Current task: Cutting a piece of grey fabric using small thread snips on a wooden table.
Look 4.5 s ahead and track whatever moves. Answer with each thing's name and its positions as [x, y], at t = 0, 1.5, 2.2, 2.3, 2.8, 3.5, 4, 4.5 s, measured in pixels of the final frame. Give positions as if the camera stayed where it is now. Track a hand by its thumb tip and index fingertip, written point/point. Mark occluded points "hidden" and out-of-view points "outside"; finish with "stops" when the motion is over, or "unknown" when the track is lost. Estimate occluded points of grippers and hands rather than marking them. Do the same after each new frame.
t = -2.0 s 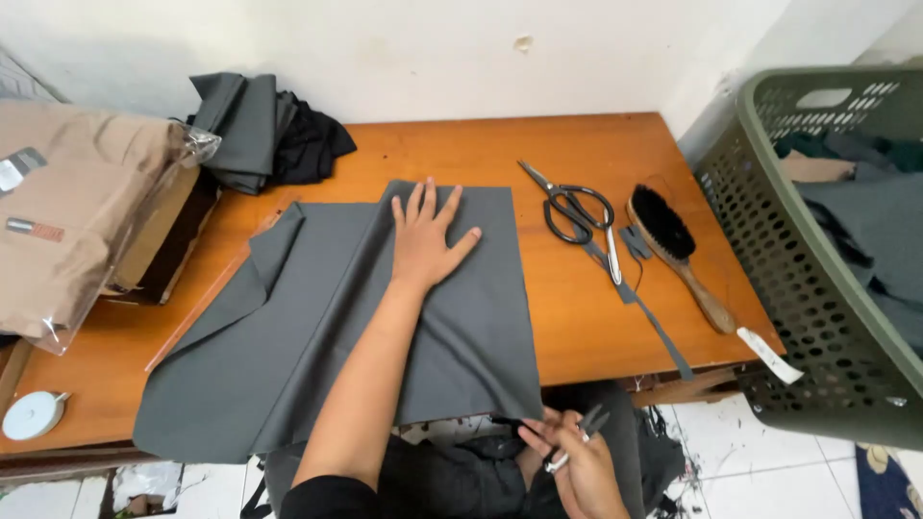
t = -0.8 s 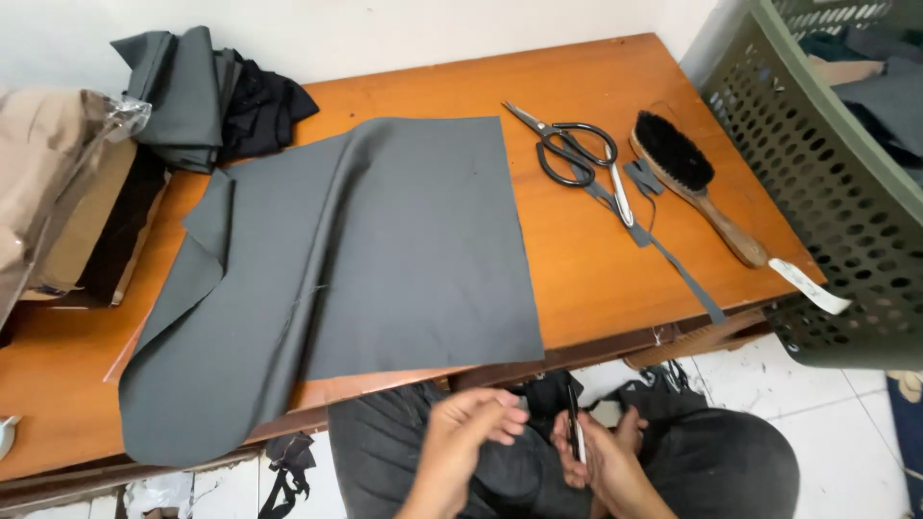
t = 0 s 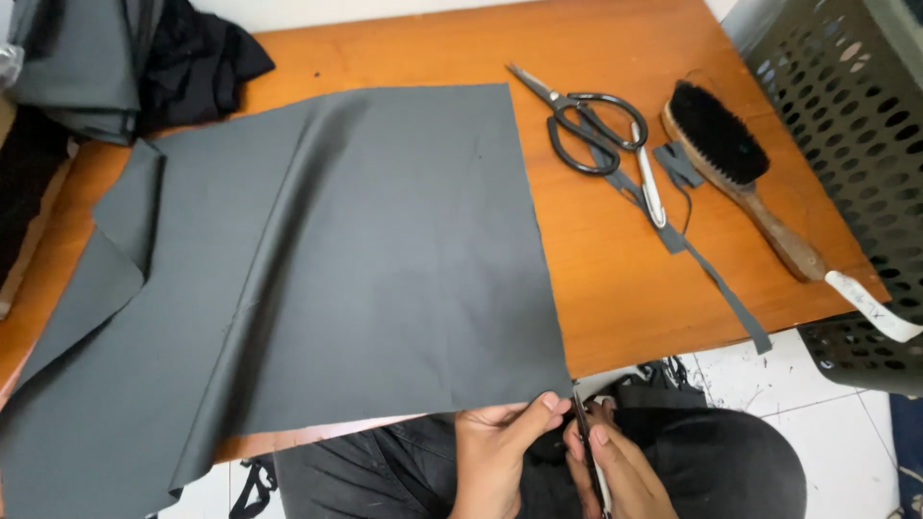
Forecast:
large grey fabric piece: [310, 267] [334, 270] [338, 272] [338, 272] [340, 274] [338, 274] [336, 280] [332, 281]
small thread snips: [588, 447] [592, 442] [594, 445] [593, 445] [594, 448] [653, 423] [650, 423] [673, 425]
left hand: [554, 397]/[558, 396] [573, 395]/[580, 433] [577, 402]/[585, 429] [578, 404]/[585, 436] [578, 403]/[597, 415] [561, 394]/[565, 394] [560, 397]/[562, 409] [555, 402]/[543, 382]
right hand: [589, 424]/[566, 463] [595, 422]/[576, 462] [596, 426]/[576, 468] [596, 424]/[575, 465] [598, 428]/[577, 470] [589, 413]/[636, 428] [587, 413]/[632, 426] [618, 410]/[655, 426]

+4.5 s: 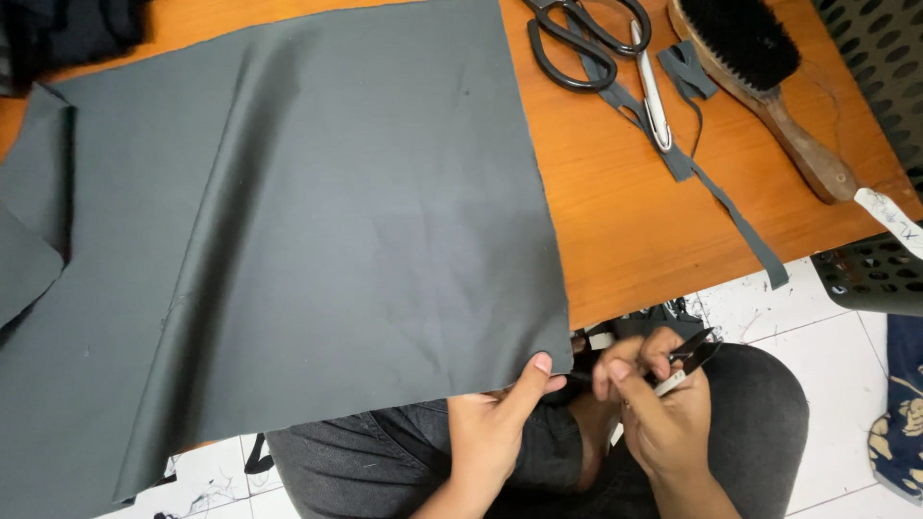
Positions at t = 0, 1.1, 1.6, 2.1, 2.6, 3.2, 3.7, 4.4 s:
large grey fabric piece: [271, 245] [275, 244] [276, 245] [279, 247] [281, 249] [281, 248] [284, 247] [291, 240]
small thread snips: [675, 376] [676, 405] [668, 402] [655, 407] [661, 403] [635, 395] [595, 417] [596, 414]
left hand: [544, 360]/[531, 338] [561, 365]/[553, 363] [562, 366]/[568, 373] [569, 370]/[569, 378] [571, 371]/[575, 382] [565, 373]/[555, 360] [574, 372]/[557, 391] [585, 367]/[588, 383]
right hand: [614, 363]/[655, 377] [602, 379]/[666, 406] [590, 373]/[647, 399] [589, 376]/[640, 403] [594, 375]/[648, 401] [652, 374]/[612, 386] [599, 396]/[575, 431] [603, 395]/[580, 434]

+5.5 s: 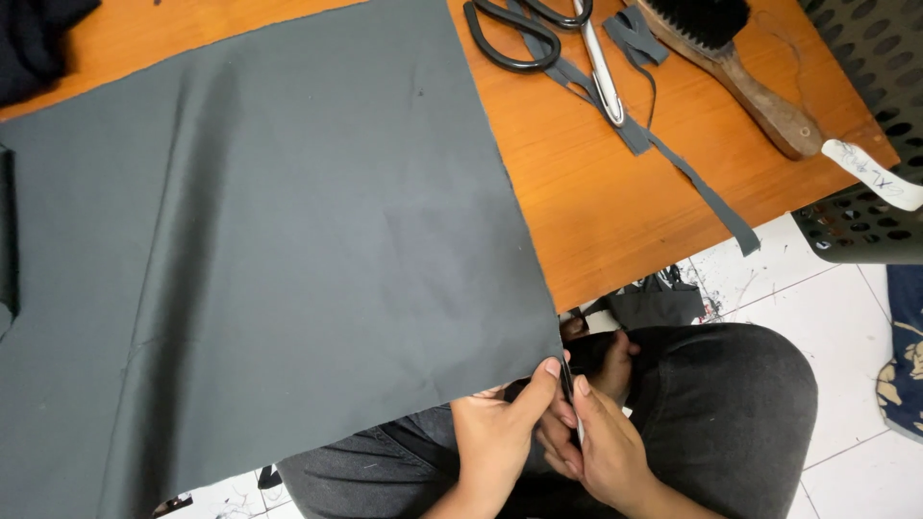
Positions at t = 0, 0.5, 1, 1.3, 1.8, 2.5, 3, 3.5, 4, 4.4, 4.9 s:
left hand: [552, 361]/[560, 362] [556, 362]/[557, 363] [558, 365]/[557, 385] [554, 363]/[552, 376] [559, 366]/[557, 367] [561, 370]/[556, 395] [560, 371]/[554, 386] [561, 373]/[557, 391] stops

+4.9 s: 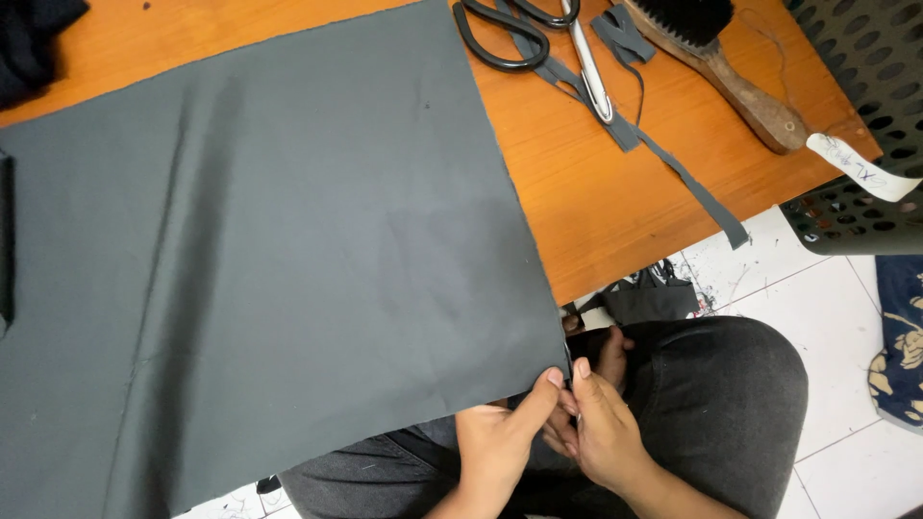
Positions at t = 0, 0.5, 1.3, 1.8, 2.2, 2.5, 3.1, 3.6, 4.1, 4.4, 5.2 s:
left hand: [553, 373]/[552, 394] [555, 373]/[558, 399] [555, 375]/[561, 402] [555, 377]/[560, 391] [557, 379]/[563, 396] [557, 379]/[559, 394] [560, 384]/[563, 396] [564, 385]/[565, 405] [557, 386]/[558, 398] [560, 388]/[556, 410] [558, 389]/[554, 417]

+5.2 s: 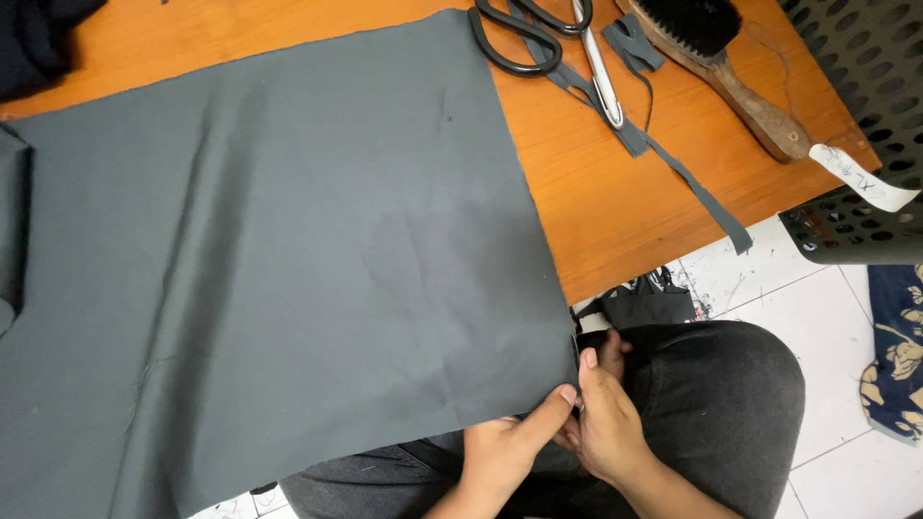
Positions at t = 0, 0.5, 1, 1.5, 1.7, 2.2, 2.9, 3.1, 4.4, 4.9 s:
left hand: [566, 388]/[562, 416] [566, 385]/[568, 403] [568, 389]/[568, 412] [567, 386]/[571, 403] [568, 387]/[573, 405] [568, 389]/[569, 400] [567, 393]/[565, 394] [567, 391]/[565, 388] [566, 394]/[562, 387] [566, 396]/[558, 382]
right hand: [586, 353]/[577, 425] [586, 354]/[581, 432] [584, 355]/[576, 425] [588, 357]/[579, 429] [588, 358]/[580, 423] [587, 356]/[582, 436] [593, 352]/[579, 375] [592, 354]/[548, 359] [596, 350]/[615, 334] [599, 350]/[610, 331]

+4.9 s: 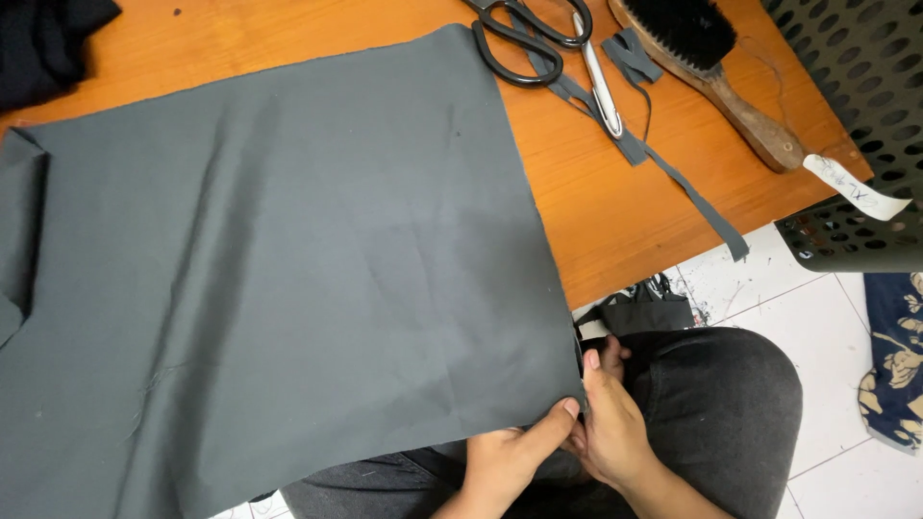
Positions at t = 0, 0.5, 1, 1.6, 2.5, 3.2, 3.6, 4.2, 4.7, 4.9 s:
left hand: [566, 401]/[558, 388] [567, 403]/[564, 388] [567, 404]/[561, 385] [568, 403]/[561, 382] [568, 408]/[562, 389] [570, 407]/[566, 409] [568, 408]/[567, 419] [570, 411]/[566, 406] stops

